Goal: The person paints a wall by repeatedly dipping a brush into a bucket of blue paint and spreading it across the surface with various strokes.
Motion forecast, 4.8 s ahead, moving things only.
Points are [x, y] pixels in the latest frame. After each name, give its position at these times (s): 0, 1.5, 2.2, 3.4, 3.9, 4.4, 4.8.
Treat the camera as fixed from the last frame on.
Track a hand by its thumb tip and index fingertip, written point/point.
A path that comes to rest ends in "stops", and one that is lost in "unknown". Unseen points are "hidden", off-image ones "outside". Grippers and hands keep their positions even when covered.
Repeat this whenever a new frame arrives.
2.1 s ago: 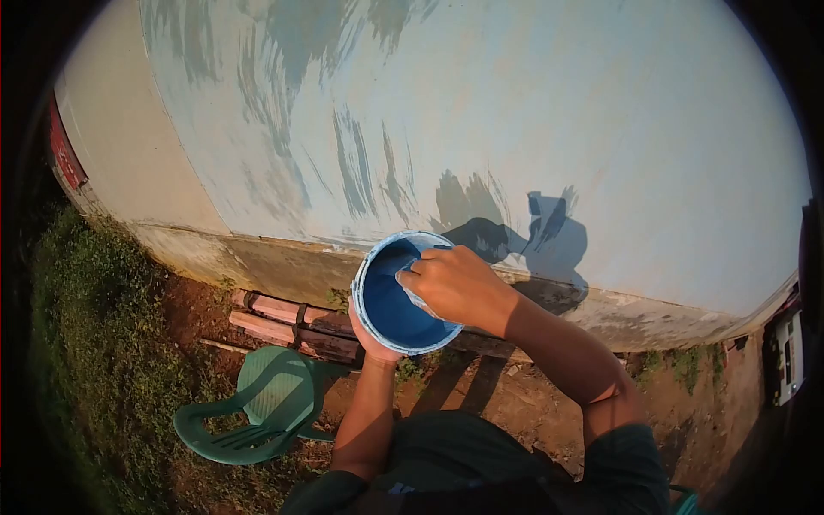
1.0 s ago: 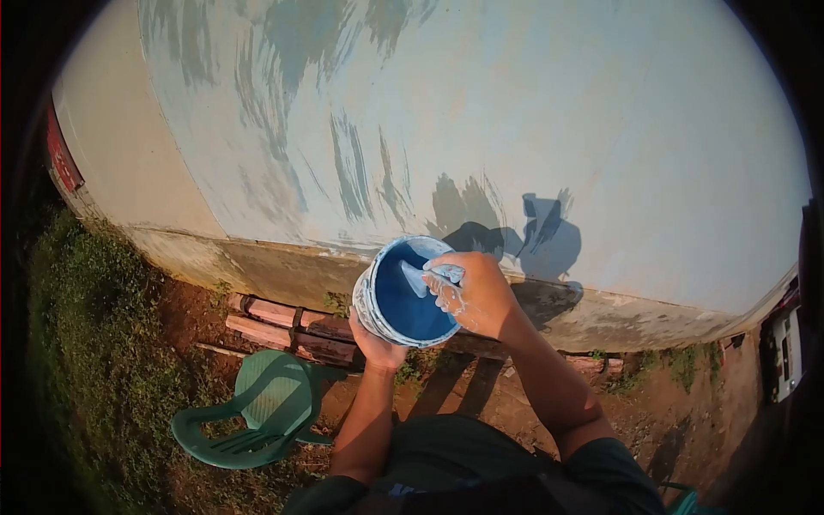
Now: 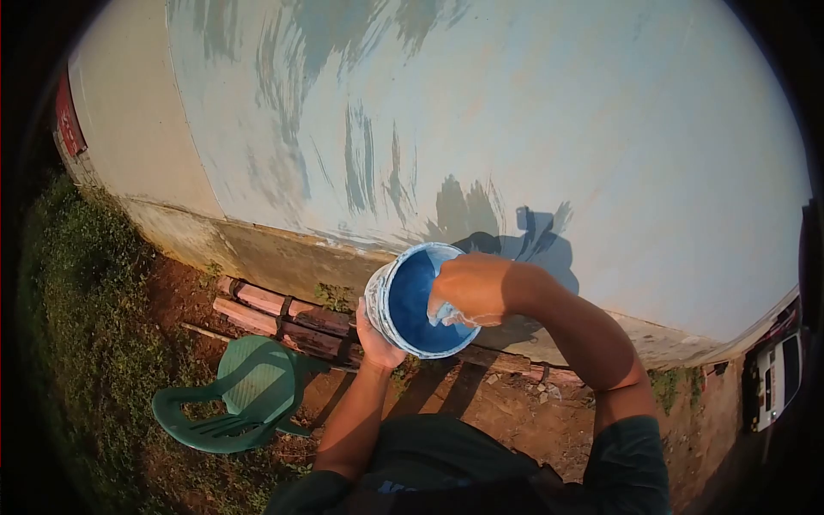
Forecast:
small white paint bucket: [422, 300] [391, 304] [385, 294] [391, 297] [393, 289] [398, 302] [408, 260]
blue-handled paintbrush: [444, 313] [425, 279] [414, 325] [396, 289] [414, 284] [437, 275] [472, 239]
left hand: [359, 297]/[394, 277] [325, 296]/[355, 274] [323, 301]/[353, 275] [330, 299]/[358, 276] [335, 300]/[366, 278] [338, 296]/[375, 275] [365, 267]/[402, 251]
right hand: [460, 321]/[439, 314] [433, 297]/[423, 268] [428, 331]/[412, 320] [393, 296]/[412, 295] [402, 291]/[404, 295] [447, 300]/[453, 277] [489, 275]/[504, 257]

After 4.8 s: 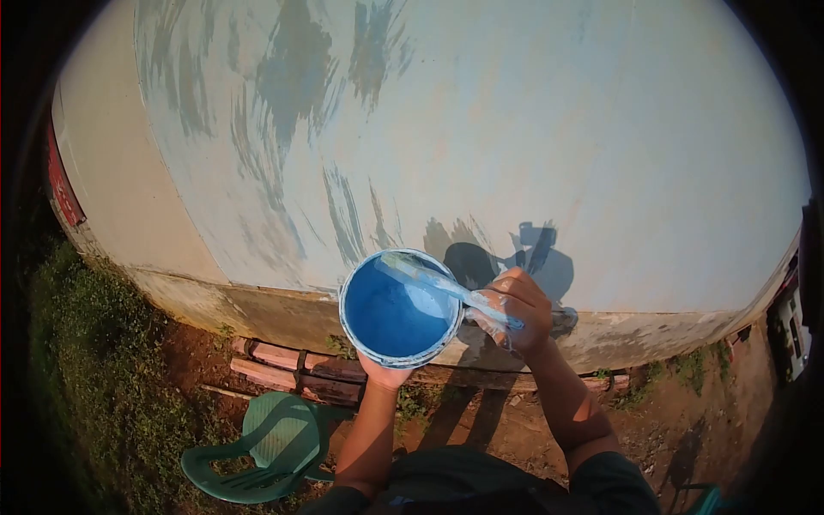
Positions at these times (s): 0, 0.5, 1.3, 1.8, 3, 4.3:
small white paint bucket: [400, 309] [447, 289] [467, 286] [486, 290] [512, 281] [509, 274]
blue-handled paintbrush: [445, 287] [489, 273] [522, 263] [559, 267] [577, 257] [592, 203]
left hand: [362, 321]/[394, 301] [380, 297]/[416, 275] [404, 303]/[435, 276] [429, 304]/[460, 279] [469, 294]/[495, 272] [474, 288]/[494, 266]
right hand: [467, 317]/[478, 299] [489, 290]/[507, 276] [524, 282]/[540, 274] [562, 272]/[567, 262] [587, 268]/[589, 255] [599, 221]/[597, 204]

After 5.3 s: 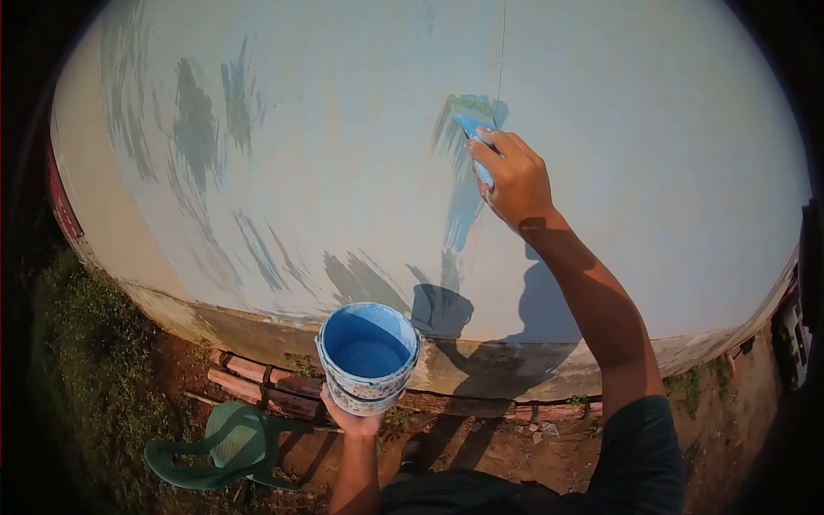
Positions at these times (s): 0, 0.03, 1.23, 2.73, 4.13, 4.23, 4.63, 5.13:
small white paint bucket: [367, 357] [367, 358] [312, 340] [270, 341] [271, 345] [274, 346] [267, 349] [273, 353]
blue-handled paintbrush: [476, 134] [468, 148] [342, 99] [282, 154] [241, 96] [252, 115] [307, 262] [330, 254]
left hand: [325, 380]/[354, 352] [324, 383]/[353, 355] [270, 361]/[297, 335] [236, 361]/[252, 340] [236, 364]/[254, 342] [237, 364]/[255, 343] [231, 369]/[248, 346] [236, 371]/[252, 350]
right hand: [483, 174]/[472, 153] [471, 191]/[461, 175] [349, 125]/[335, 109] [294, 180]/[276, 166] [249, 111]/[237, 107] [259, 140]/[252, 141] [316, 271]/[308, 265] [339, 280]/[326, 269]

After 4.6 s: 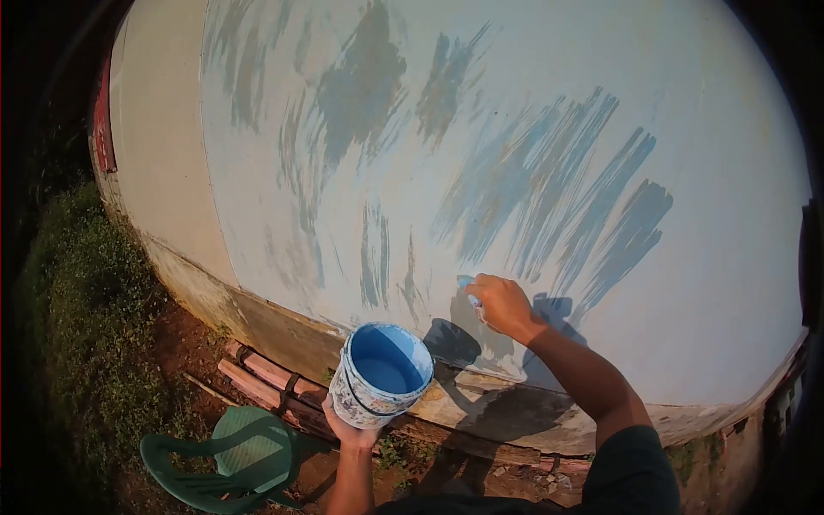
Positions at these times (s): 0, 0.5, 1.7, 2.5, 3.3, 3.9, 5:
small white paint bucket: [381, 375] [388, 380] [433, 378] [452, 374] [459, 377] [449, 381] [444, 383]
blue-handled paintbrush: [469, 288] [494, 286] [612, 277] [555, 384] [587, 365] [583, 354] [557, 381]
left hand: [326, 392]/[352, 367] [333, 395]/[358, 372] [377, 384]/[406, 368] [404, 375]/[432, 363] [408, 378]/[439, 367] [396, 384]/[426, 370] [392, 389]/[422, 374]
right hand: [477, 301]/[472, 292] [495, 314]/[488, 301] [601, 310]/[601, 294] [568, 379]/[566, 383] [597, 367]/[596, 367] [595, 358]/[594, 359] [569, 387]/[561, 383]

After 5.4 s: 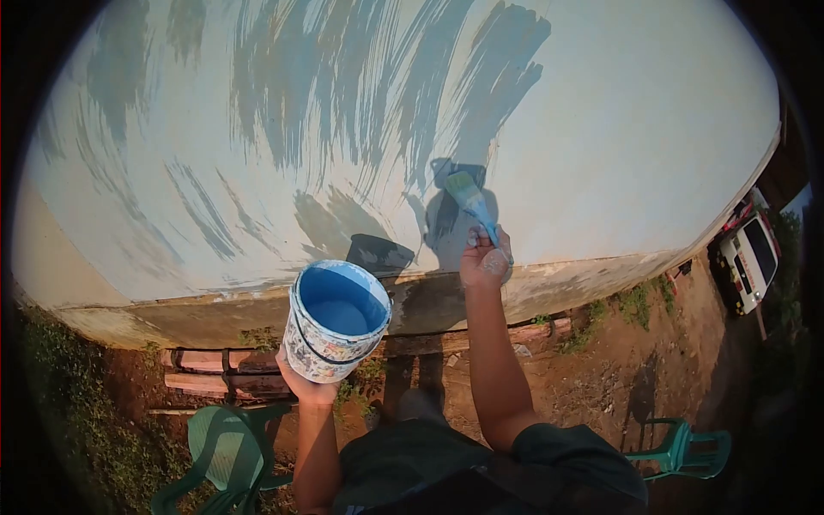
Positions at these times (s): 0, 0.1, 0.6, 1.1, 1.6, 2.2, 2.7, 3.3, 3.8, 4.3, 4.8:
small white paint bucket: [336, 319] [339, 321] [337, 316] [361, 318] [428, 307] [488, 311] [515, 305] [522, 291] [537, 295] [537, 302] [522, 309]
blue-handled paintbrush: [474, 205] [511, 177] [489, 263] [508, 217] [539, 263] [553, 279] [580, 265] [603, 254] [604, 269] [613, 274] [583, 281]
left hand: [280, 343]/[305, 316] [283, 341]/[308, 317] [283, 337]/[308, 310] [311, 332]/[334, 312] [365, 316]/[397, 294] [448, 322]/[440, 286] [472, 323]/[486, 296] [488, 313]/[500, 286] [506, 308]/[518, 288] [508, 312]/[519, 294] [493, 324]/[504, 303]
right hand: [502, 228]/[491, 228] [532, 206]/[519, 204] [504, 257]/[496, 258] [517, 228]/[510, 225] [570, 257]/[557, 256] [555, 278]/[548, 274] [590, 269]/[584, 257] [604, 267]/[610, 253] [612, 267]/[605, 267] [621, 266]/[617, 269] [601, 270]/[598, 274]

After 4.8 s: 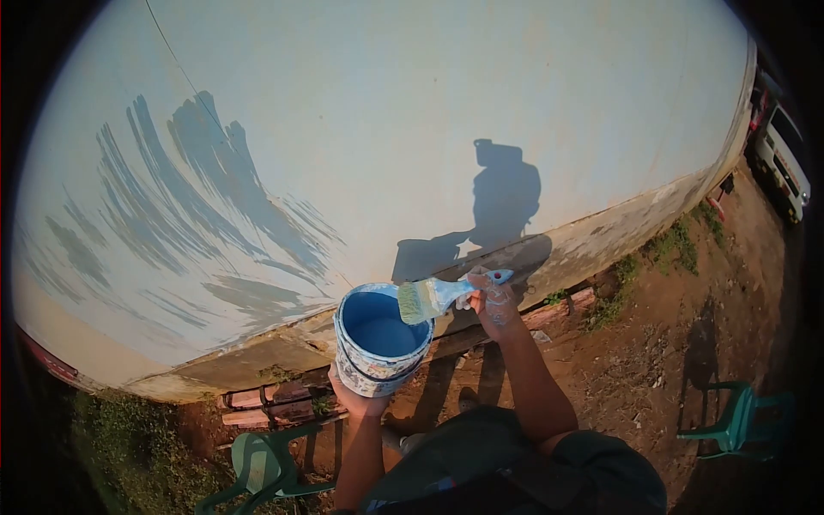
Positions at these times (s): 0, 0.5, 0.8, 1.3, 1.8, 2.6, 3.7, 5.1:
small white paint bucket: [381, 339] [344, 351] [337, 354] [338, 356] [335, 355] [326, 365] [329, 357] [325, 358]
blue-handled paintbrush: [447, 295] [484, 246] [473, 223] [482, 256] [481, 204] [490, 256] [475, 217] [492, 204]
left hand: [331, 362]/[358, 335] [306, 376]/[329, 349] [299, 379]/[323, 350] [299, 383]/[322, 353] [294, 382]/[316, 351] [289, 392]/[309, 364] [295, 382]/[318, 352] [288, 383]/[308, 352]
right hand: [479, 271]/[479, 277] [512, 259]/[497, 259] [490, 219]/[485, 223] [493, 250]/[490, 250] [500, 219]/[499, 216] [501, 256]/[498, 256] [492, 230]/[488, 229] [489, 220]/[494, 217]

